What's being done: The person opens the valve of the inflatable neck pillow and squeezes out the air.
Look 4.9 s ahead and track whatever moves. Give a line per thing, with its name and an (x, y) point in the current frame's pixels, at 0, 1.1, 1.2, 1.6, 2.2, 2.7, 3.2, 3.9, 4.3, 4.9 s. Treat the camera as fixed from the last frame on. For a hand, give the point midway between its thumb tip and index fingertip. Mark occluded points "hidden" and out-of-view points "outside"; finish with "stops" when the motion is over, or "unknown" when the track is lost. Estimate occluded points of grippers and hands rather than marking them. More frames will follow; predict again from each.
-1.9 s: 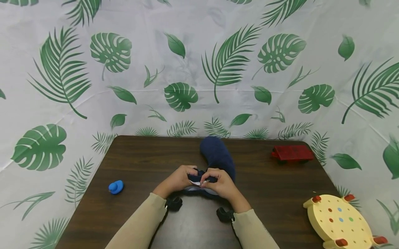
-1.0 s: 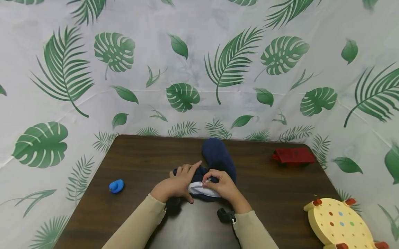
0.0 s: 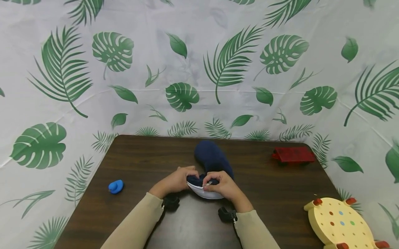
navy blue inflatable neck pillow: (211, 171) (207, 176) (207, 176) (206, 177) (200, 172) stops
left hand: (200, 187) (204, 174) (204, 173) (201, 173) (194, 174) (194, 161) (194, 169) (192, 172) stops
right hand: (205, 187) (205, 195) (206, 195) (202, 190) (199, 184) (194, 184) (196, 183) (198, 182) stops

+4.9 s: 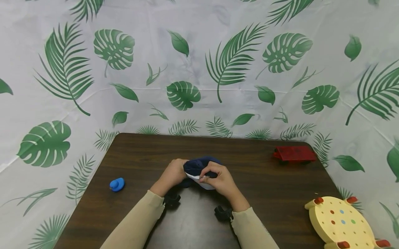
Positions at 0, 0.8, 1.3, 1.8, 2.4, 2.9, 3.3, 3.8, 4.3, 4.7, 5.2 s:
left hand: (194, 173) (195, 173) (197, 173) (199, 173) (204, 173) stops
right hand: (202, 179) (204, 177) (204, 175) stops

